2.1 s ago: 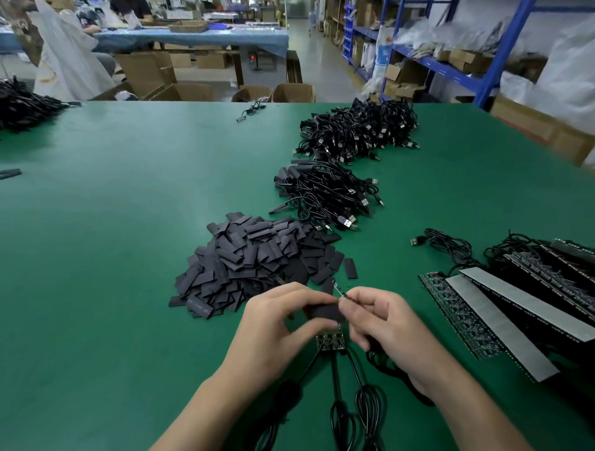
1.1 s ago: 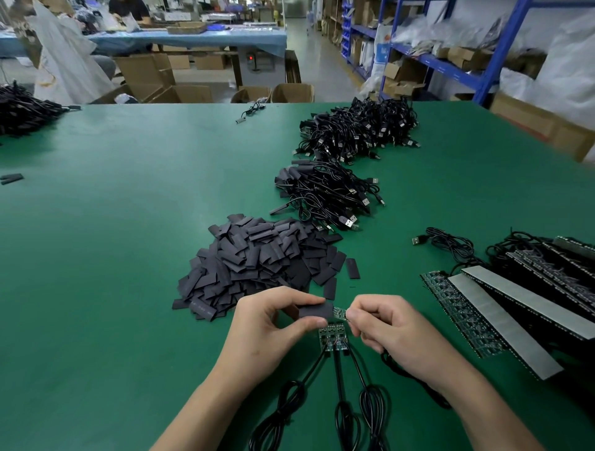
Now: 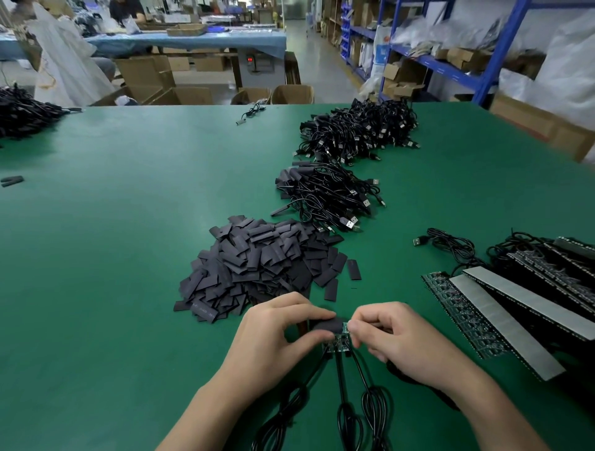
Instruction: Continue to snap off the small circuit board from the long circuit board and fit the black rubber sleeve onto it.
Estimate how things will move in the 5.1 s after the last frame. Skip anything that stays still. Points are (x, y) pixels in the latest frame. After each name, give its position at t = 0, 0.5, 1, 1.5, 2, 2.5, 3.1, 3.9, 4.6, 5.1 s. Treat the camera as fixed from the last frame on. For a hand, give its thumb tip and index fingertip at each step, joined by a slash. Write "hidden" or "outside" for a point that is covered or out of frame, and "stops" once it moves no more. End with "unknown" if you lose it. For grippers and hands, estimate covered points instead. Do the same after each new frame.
black USB cable with small circuit board: (391, 367) (385, 359) (386, 362) (388, 362) (379, 352) (367, 354) (373, 252) hidden hidden hidden
black USB cable with small circuit board: (294, 396) (294, 396) (294, 396) (294, 396) (294, 396) (294, 396) (287, 407) (290, 396) (294, 399) (294, 401)
black rubber sleeve: (326, 325) (324, 318) (328, 323) (331, 324) (328, 299) (325, 301) (340, 208) hidden hidden hidden
left hand: (335, 332)/(333, 314) (330, 320)/(330, 306) (330, 321)/(330, 308) (335, 325)/(334, 311) (316, 304)/(312, 287) (313, 298)/(315, 288) (347, 342)/(331, 308) (325, 321)/(323, 313) (321, 323)/(324, 321) (325, 320)/(328, 322)
right hand: (348, 323)/(356, 348) (350, 319)/(350, 331) (348, 324)/(344, 340) (345, 324)/(342, 339) (345, 308)/(342, 321) (335, 316)/(332, 324) (369, 239)/(368, 246) (324, 319)/(322, 325) (324, 320)/(325, 329) (326, 316)/(323, 324)

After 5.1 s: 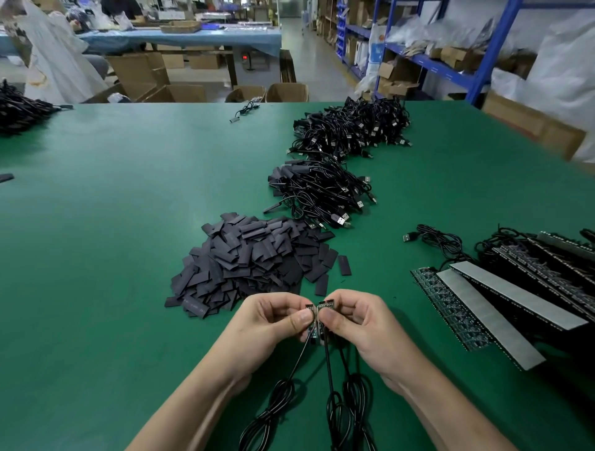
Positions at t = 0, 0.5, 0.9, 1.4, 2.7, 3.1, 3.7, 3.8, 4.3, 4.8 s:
black USB cable with small circuit board: (282, 392) (285, 378) (410, 357) (417, 355) (384, 364) (389, 374) (396, 377) (395, 377) (390, 371) (395, 380)
black rubber sleeve: (344, 265) (344, 265) (344, 265) (343, 268) (302, 287) (305, 292) (311, 304) (313, 305) (317, 304) (323, 313)
left hand: (313, 314)/(317, 316) (310, 304)/(304, 300) (345, 259)/(343, 250) (366, 280)/(349, 260) (306, 297)/(306, 275) (307, 301)/(310, 281) (310, 310)/(318, 288) (314, 310)/(320, 289) (314, 306)/(318, 289) (319, 311)/(326, 298)
right hand: (314, 310)/(312, 318) (325, 298)/(312, 292) (401, 263)/(392, 292) (371, 270)/(373, 299) (347, 286)/(350, 316) (340, 295)/(345, 324) (339, 298)/(352, 329) (337, 301)/(351, 332) (336, 308)/(335, 322) (333, 318)/(331, 333)

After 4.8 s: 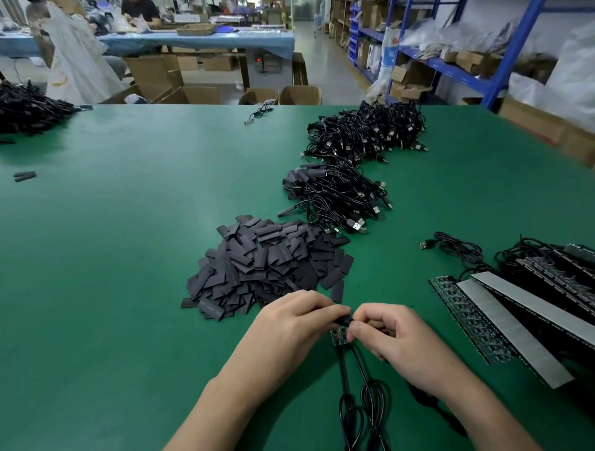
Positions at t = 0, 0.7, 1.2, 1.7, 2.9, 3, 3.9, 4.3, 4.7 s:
black USB cable with small circuit board: (418, 392) (398, 373) (378, 345) hidden hidden hidden hidden hidden hidden
black USB cable with small circuit board: (347, 399) (347, 399) (347, 399) (347, 401) (337, 399) (336, 392) (409, 360) (403, 367) (398, 380)
black USB cable with small circuit board: (374, 391) (374, 391) (374, 391) (374, 393) (363, 387) (363, 389) (355, 391) stops
black rubber sleeve: (341, 320) (341, 301) (324, 285) hidden hidden hidden hidden hidden hidden
black rubber sleeve: hidden hidden hidden hidden (333, 279) (333, 279) (331, 278) (332, 288) (325, 312)
left hand: (338, 318)/(344, 305) (329, 302)/(327, 291) (310, 288)/(309, 282) (355, 355)/(338, 312) (324, 316)/(325, 311) (322, 307)/(321, 302) (338, 274)/(335, 267) (343, 294)/(342, 282) (324, 319)/(325, 307)
right hand: (352, 326)/(349, 340) (350, 314)/(345, 331) (356, 328)/(362, 334) (350, 138)/(356, 141) (332, 306)/(329, 322) (334, 299)/(327, 298) (405, 266)/(399, 291) (369, 280)/(365, 301) (347, 295)/(345, 323)

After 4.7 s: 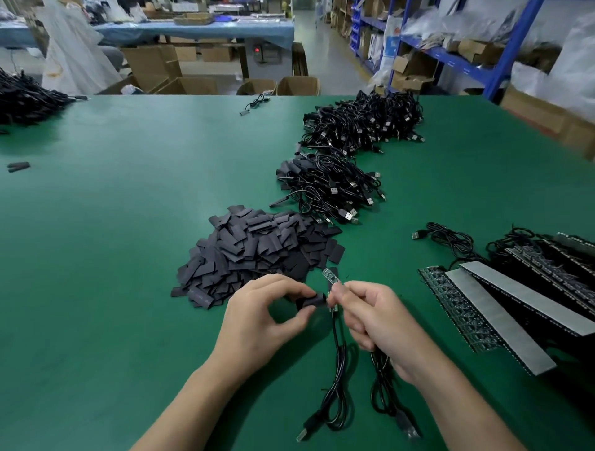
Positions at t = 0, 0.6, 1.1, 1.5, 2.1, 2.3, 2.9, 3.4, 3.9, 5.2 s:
black USB cable with small circuit board: (382, 367) (391, 370) (397, 370) (402, 372) (395, 368) (398, 374) (398, 375) (383, 365) (383, 369) hidden
black rubber sleeve: (311, 300) (301, 295) (305, 307) (307, 312) (308, 304) (313, 311) (311, 315) (308, 289) (312, 288) hidden
left hand: (310, 308)/(311, 295) (302, 300)/(304, 289) (305, 310)/(311, 299) (307, 314)/(314, 304) (310, 309)/(311, 294) (316, 317)/(317, 301) (319, 317)/(319, 303) (309, 298)/(304, 272) (304, 293)/(300, 275) (347, 330)/(326, 289)
right hand: (334, 284)/(332, 311) (331, 294)/(353, 330) (335, 296)/(351, 330) (332, 306)/(351, 337) (337, 307)/(336, 327) (334, 310)/(332, 331) (325, 314)/(326, 335) (329, 304)/(325, 321) (326, 301)/(325, 320) (335, 230)/(342, 237)

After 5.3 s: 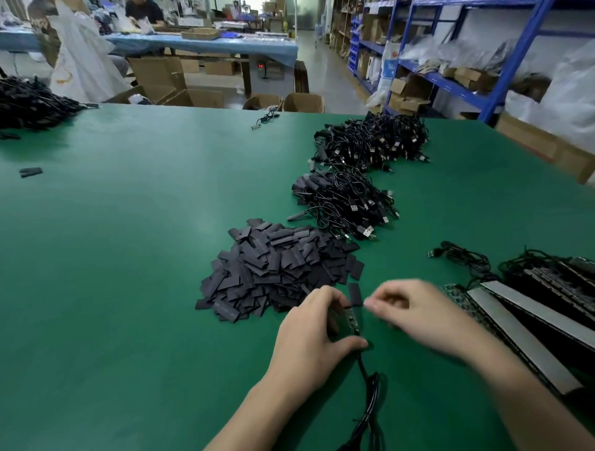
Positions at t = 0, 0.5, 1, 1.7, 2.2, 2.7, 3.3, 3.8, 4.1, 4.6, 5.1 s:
black USB cable with small circuit board: (373, 389) (382, 380) (393, 370) (390, 378) (399, 379) (400, 385) (408, 386) (409, 388) (409, 396) (411, 394) (412, 390)
black rubber sleeve: (355, 295) (355, 295) (349, 282) (352, 318) (339, 316) (346, 325) (340, 317) (342, 323) (342, 333) (344, 328) (349, 334)
left hand: (369, 340)/(348, 309) (348, 295)/(351, 271) (365, 280)/(364, 275) (354, 322)/(360, 312) (340, 310)/(342, 309) (359, 332)/(358, 316) (351, 325)/(350, 311) (353, 329)/(353, 315) (352, 339)/(351, 324) (354, 333)/(350, 320) (358, 338)/(356, 324)
right hand: (362, 303)/(367, 311) (383, 306)/(385, 312) (383, 301)/(375, 297) (360, 314)/(364, 323) (387, 296)/(362, 326) (364, 314)/(363, 334) (367, 322)/(373, 354) (368, 326)/(373, 355) (361, 333)/(370, 361) (364, 323)/(361, 342) (371, 328)/(367, 344)

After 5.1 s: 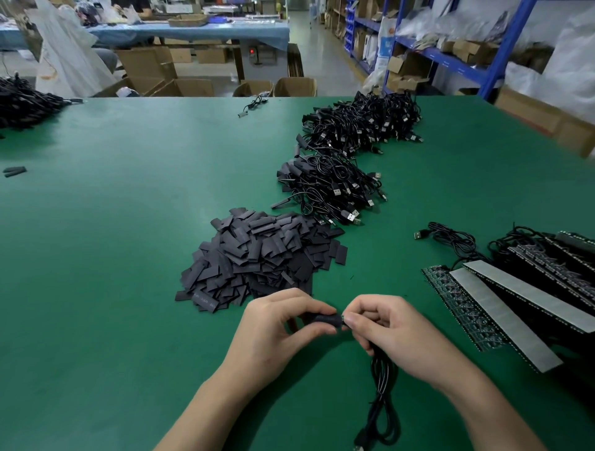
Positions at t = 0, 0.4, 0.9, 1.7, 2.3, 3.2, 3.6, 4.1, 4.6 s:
black USB cable with small circuit board: (383, 375) (382, 375) (375, 363) (363, 360) (372, 325) hidden hidden hidden hidden
black rubber sleeve: (324, 321) (324, 321) (323, 296) (324, 291) (319, 259) hidden hidden hidden hidden
stack of long circuit boards with cables: (528, 291) (528, 291) (528, 291) (528, 291) (528, 291) (528, 291) (528, 291) (590, 310) (528, 274)
left hand: (333, 325)/(332, 311) (337, 325)/(333, 311) (318, 302)/(309, 278) (311, 292)/(314, 278) (292, 270)/(302, 275) (342, 332)/(341, 333) (440, 336)/(438, 340) (523, 325)/(500, 331) (494, 325)/(493, 323)
right hand: (345, 314)/(343, 330) (341, 316)/(341, 330) (346, 307)/(339, 317) (335, 305)/(331, 315) (345, 290)/(344, 300) (353, 252)/(355, 241) outside outside outside

